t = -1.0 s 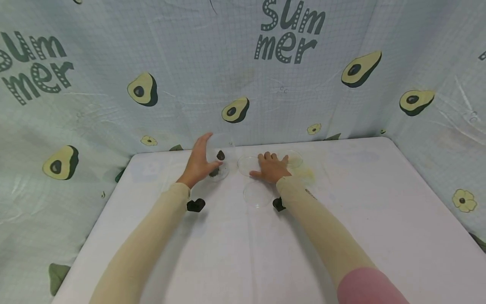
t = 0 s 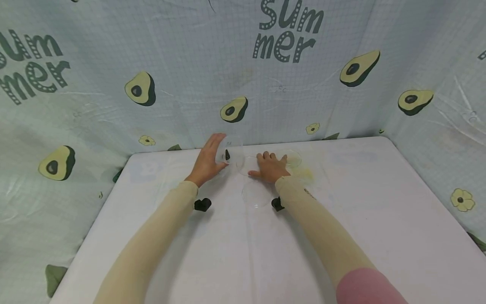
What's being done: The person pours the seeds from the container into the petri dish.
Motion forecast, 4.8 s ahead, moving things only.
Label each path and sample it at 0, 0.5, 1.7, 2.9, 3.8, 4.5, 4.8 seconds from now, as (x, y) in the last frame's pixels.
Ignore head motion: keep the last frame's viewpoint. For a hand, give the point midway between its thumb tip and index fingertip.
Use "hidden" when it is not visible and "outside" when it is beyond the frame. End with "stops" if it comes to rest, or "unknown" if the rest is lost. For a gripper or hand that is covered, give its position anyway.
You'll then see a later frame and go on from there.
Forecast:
clear plastic seed container: (229, 153) (233, 152) (237, 150) (240, 149) hidden (240, 148) (241, 148)
left hand: (223, 149) (229, 149) (235, 151) (238, 149) unknown

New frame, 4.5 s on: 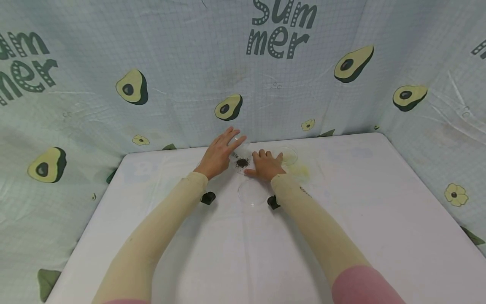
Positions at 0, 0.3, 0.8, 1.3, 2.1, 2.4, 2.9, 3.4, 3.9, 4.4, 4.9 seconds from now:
clear plastic seed container: (235, 146) (236, 146) (234, 147) (230, 147) (222, 146) (217, 144) (208, 144) (200, 144) (191, 145) (182, 147) (178, 151)
left hand: (234, 145) (234, 145) (231, 146) (227, 146) (216, 144) (211, 142) (201, 143) (192, 141) (184, 144) (174, 146) (170, 149)

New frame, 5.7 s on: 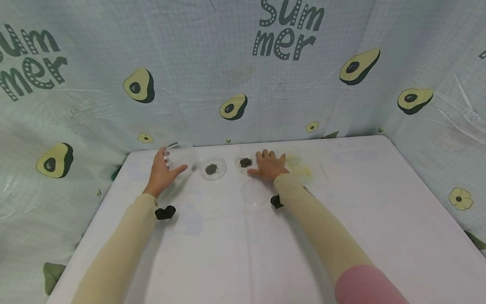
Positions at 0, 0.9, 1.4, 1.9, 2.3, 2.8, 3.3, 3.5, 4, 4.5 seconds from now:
left hand: (172, 156) (166, 159) (169, 153) (178, 150) (185, 148) (197, 151) (207, 156) (209, 160) (213, 165) (214, 168)
right hand: (250, 164) (249, 163) (249, 159) (250, 161) (249, 165) (248, 168) (248, 172) (248, 173) (249, 184) (251, 193)

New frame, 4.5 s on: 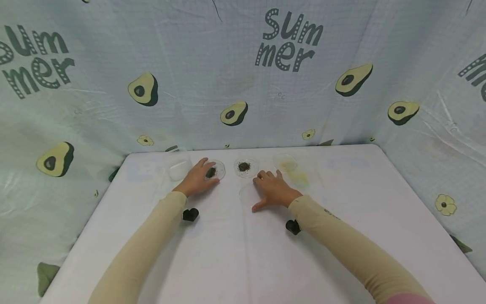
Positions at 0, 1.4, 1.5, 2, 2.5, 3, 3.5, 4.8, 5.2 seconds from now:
clear round petri dish lid: (254, 196) (253, 188) (253, 187) (251, 182) (249, 177) (248, 174) (247, 172) (245, 167) (245, 167)
right hand: (250, 196) (248, 186) (248, 185) (246, 181) (244, 177) (244, 174) (243, 173) (240, 169) unknown

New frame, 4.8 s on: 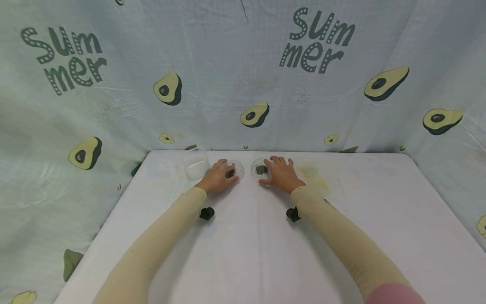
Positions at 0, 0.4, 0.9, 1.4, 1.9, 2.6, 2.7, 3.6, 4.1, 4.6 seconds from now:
left hand: (233, 171) (233, 171) (233, 171) (233, 167) (229, 162) (212, 155) (211, 154) (196, 157) (187, 158) (187, 160)

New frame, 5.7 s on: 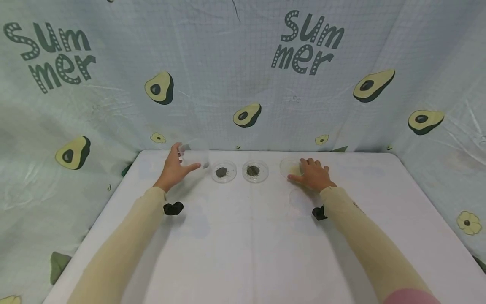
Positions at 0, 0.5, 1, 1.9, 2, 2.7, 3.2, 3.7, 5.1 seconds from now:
clear plastic seed container: (194, 155) (210, 153) (227, 151) (249, 148) (251, 147) (264, 151) (271, 153) (276, 153) (286, 153)
left hand: (187, 153) (204, 151) (219, 147) (243, 145) (245, 146) (259, 146) (267, 148) (273, 150) (285, 149)

